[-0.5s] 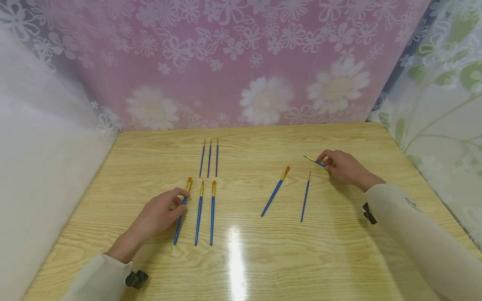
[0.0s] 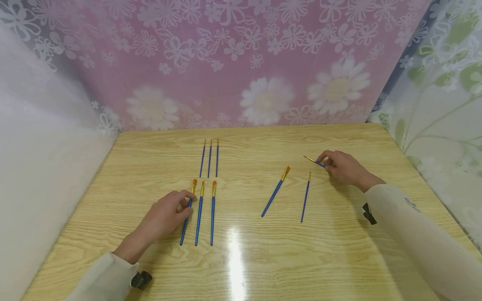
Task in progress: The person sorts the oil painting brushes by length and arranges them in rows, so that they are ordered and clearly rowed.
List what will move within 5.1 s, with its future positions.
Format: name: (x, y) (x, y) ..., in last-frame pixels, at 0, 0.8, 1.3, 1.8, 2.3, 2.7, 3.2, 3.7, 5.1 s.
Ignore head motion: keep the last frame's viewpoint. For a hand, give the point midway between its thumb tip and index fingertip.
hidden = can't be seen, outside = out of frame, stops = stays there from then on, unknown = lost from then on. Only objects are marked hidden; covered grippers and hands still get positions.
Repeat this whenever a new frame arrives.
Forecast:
thin blue paintbrush: (322, 165) (323, 166) (317, 150) (282, 156) (258, 159) (244, 161) (233, 160) (223, 155) (222, 158)
right hand: (326, 166) (327, 165) (318, 147) (282, 147) (259, 151) (247, 155) (236, 153) (226, 150) (224, 151)

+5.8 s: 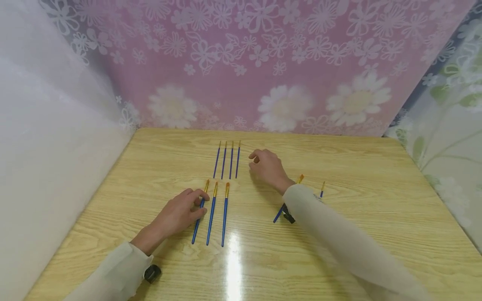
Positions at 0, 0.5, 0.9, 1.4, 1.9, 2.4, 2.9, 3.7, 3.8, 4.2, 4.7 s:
thick blue flat paintbrush: (288, 198) (288, 198) (288, 198) (289, 198) (282, 198) (278, 194) (272, 192) (246, 210) (243, 210) (238, 214) (237, 215)
right hand: (254, 161) (275, 172) (289, 186) (293, 196) (283, 196) (282, 193) (274, 189) (246, 206) (244, 207) (239, 209) (237, 210)

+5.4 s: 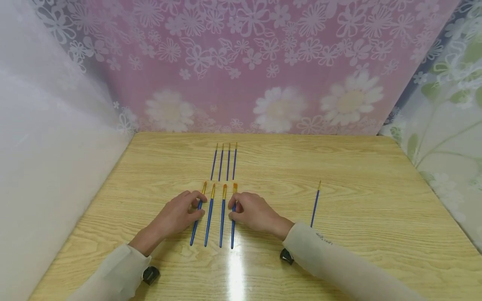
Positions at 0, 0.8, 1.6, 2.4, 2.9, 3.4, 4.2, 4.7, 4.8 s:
thin blue paintbrush: (315, 206) (315, 206) (316, 206) (309, 202) (309, 203) (292, 188) (258, 170) (252, 163) (250, 162)
right hand: (234, 212) (280, 203) (311, 204) (316, 204) (315, 204) (295, 188) (262, 172) (254, 162) (252, 161)

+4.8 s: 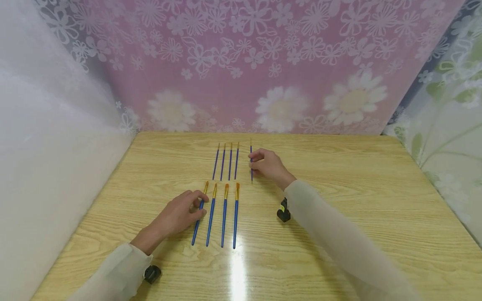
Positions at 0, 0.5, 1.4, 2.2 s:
right hand: (254, 161) (248, 162) (245, 163) unknown

